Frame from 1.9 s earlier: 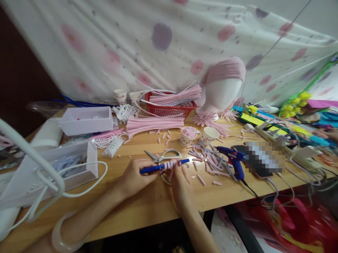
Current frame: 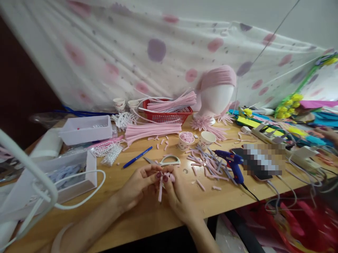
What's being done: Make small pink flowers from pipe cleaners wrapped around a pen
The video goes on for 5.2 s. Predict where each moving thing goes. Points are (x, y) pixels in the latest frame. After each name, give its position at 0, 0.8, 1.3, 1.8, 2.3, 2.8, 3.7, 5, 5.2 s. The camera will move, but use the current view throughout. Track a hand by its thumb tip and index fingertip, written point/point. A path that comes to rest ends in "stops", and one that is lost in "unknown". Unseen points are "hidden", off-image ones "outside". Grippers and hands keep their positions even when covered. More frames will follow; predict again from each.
left hand: (163, 174)/(162, 172) (160, 182)/(163, 174) (158, 182)/(159, 181) (163, 187)/(161, 184) (162, 178)/(158, 183) (163, 176)/(159, 179) (162, 179)/(159, 179) (161, 174)/(162, 176) (161, 176)/(164, 178)
right hand: (165, 175)/(160, 176) (157, 180)/(150, 181) (156, 185)/(156, 174) (165, 180)/(162, 184) (164, 180)/(160, 185) (162, 181)/(159, 184) (162, 185)/(164, 190) (164, 187)/(162, 194) (163, 185)/(161, 194)

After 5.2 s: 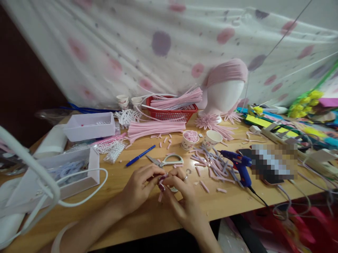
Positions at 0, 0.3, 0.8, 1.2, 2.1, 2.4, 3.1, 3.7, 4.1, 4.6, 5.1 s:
coiled pink pipe cleaner: (162, 182) (163, 178) (162, 183) (161, 181) (157, 175) (159, 173) (162, 185) (166, 182) (165, 186) (164, 180) (175, 174)
left hand: (163, 176)/(166, 178) (165, 175)/(166, 176) (165, 176)/(163, 181) (163, 175)/(163, 180) (156, 173)/(157, 179) (161, 172)/(161, 178) (166, 184)/(159, 188) (170, 180)/(165, 185) (170, 185)/(167, 189) (164, 172)/(162, 182) (165, 174)/(162, 179)
right hand: (165, 186)/(163, 196) (166, 180)/(168, 190) (168, 171)/(166, 179) (163, 172)/(160, 183) (173, 172)/(172, 185) (161, 180)/(163, 166) (171, 187)/(163, 193) (170, 185)/(166, 191) (171, 186)/(175, 195) (173, 187)/(171, 195) (178, 181)/(176, 192)

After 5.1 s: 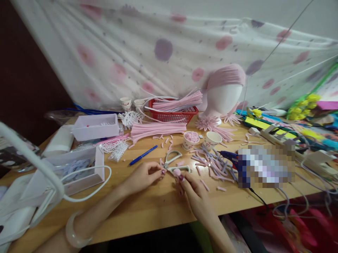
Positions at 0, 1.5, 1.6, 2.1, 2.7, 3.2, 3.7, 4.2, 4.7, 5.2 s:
coiled pink pipe cleaner: (176, 172) (171, 180) (173, 179) (170, 177) (170, 185) (171, 180) (166, 176) (167, 175) stops
left hand: (167, 172)/(164, 177) (164, 181)/(168, 184) (164, 182)/(170, 183) (170, 172)/(167, 178) (168, 181)/(165, 190) (162, 175)/(165, 179) (163, 177)/(171, 173) (163, 175)/(173, 171) (165, 174)/(166, 172) (160, 175)/(167, 173)
right hand: (179, 178)/(178, 189) (173, 178)/(176, 188) (174, 177)/(178, 186) (174, 180)/(175, 191) (180, 187)/(178, 196) (183, 181)/(182, 193) (171, 180)/(169, 177) (170, 181)/(162, 175) stops

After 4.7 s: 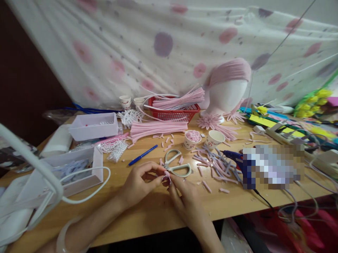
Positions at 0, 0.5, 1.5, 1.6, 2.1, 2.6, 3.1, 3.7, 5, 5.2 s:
left hand: (165, 176)/(166, 174) (160, 177)/(167, 175) (161, 184)/(163, 181) (160, 182)/(164, 181) (162, 180)/(163, 188) (163, 188)/(167, 187) (164, 188)/(164, 198) (165, 178)/(162, 192) (161, 180)/(166, 179) (161, 179)/(165, 180)
right hand: (170, 183)/(161, 175) (171, 184)/(163, 176) (168, 175)/(162, 186) (167, 176)/(162, 186) (168, 175)/(167, 189) (171, 177)/(170, 192) (170, 181)/(173, 198) (169, 181)/(163, 193) (170, 177)/(164, 189) (168, 178)/(164, 191)

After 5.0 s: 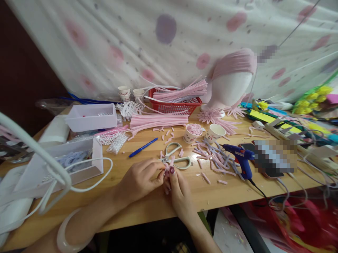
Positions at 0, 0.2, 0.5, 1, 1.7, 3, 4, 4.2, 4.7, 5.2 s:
left hand: (163, 171)/(168, 170) (162, 171)/(166, 171) (163, 172)/(167, 172) (165, 172)/(165, 172) (165, 166)/(164, 176) (166, 162)/(164, 172) (168, 167)/(162, 179) (167, 166)/(162, 176) (169, 168)/(164, 175) (169, 166)/(165, 173)
right hand: (172, 168)/(165, 180) (170, 170)/(165, 182) (169, 170)/(166, 182) (170, 160)/(167, 172) (170, 162)/(169, 172) (169, 172)/(166, 159) (170, 171)/(166, 157) (169, 170)/(168, 164) (168, 172)/(165, 163) (168, 173)/(166, 171)

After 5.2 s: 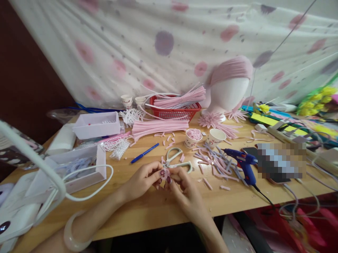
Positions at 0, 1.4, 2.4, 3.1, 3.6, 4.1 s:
left hand: (168, 172)/(165, 179) (165, 178)/(166, 178) (167, 180)/(167, 188) (168, 171)/(168, 179) (166, 168)/(165, 177) (167, 171)/(163, 183)
right hand: (168, 178)/(166, 176) (170, 167)/(170, 177) (173, 174)/(171, 179) (175, 171)/(168, 174) (171, 175)/(167, 164) (168, 180)/(167, 170)

